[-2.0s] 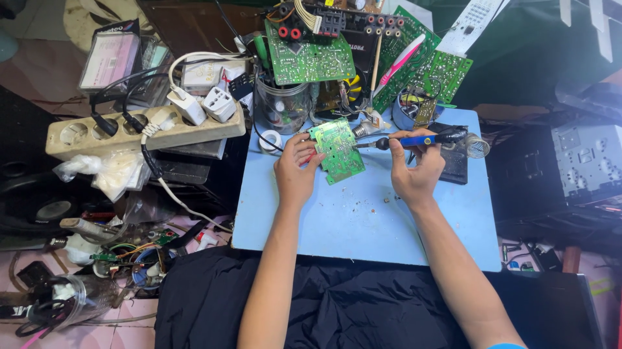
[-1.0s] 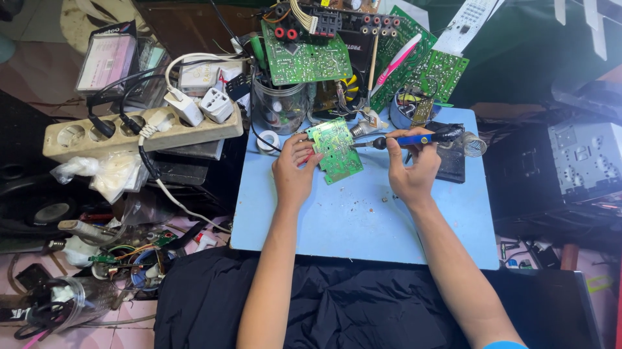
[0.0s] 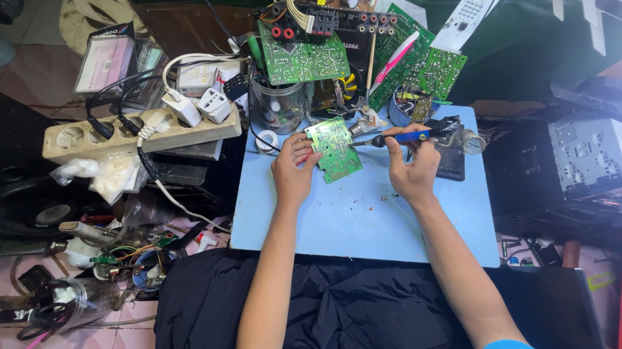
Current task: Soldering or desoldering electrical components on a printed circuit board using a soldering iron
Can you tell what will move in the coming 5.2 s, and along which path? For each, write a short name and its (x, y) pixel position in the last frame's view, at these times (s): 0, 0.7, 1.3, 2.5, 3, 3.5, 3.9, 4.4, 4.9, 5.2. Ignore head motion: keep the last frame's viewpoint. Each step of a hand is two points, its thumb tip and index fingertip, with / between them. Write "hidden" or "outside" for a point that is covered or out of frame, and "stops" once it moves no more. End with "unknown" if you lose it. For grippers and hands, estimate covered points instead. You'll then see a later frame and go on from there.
blue soldering iron: (403, 137) (405, 138) (409, 138) (408, 139) (409, 139) (409, 138) (408, 138) (417, 137) (410, 139) (409, 137)
right hand: (390, 138)/(403, 135) (399, 134)/(404, 133) (405, 132)/(404, 133) (404, 133)/(404, 134) (404, 134)/(406, 135) (405, 135)/(406, 134) (402, 133)/(405, 134) (410, 132)/(412, 133) (402, 133)/(405, 135) (398, 134)/(403, 135)

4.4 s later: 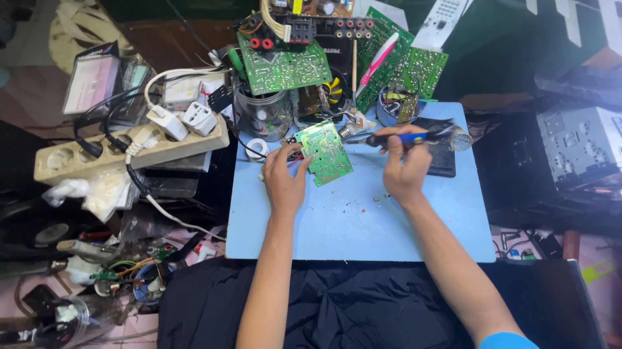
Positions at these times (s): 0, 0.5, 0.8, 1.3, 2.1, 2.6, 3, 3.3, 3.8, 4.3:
blue soldering iron: (400, 139) (394, 141) (392, 140) (390, 142) stops
right hand: (392, 135)/(395, 135) (385, 136)/(389, 137) (382, 137)/(387, 137) (383, 137)/(386, 138) (383, 137)/(387, 137) (385, 139)/(390, 140) (380, 139)/(387, 140) stops

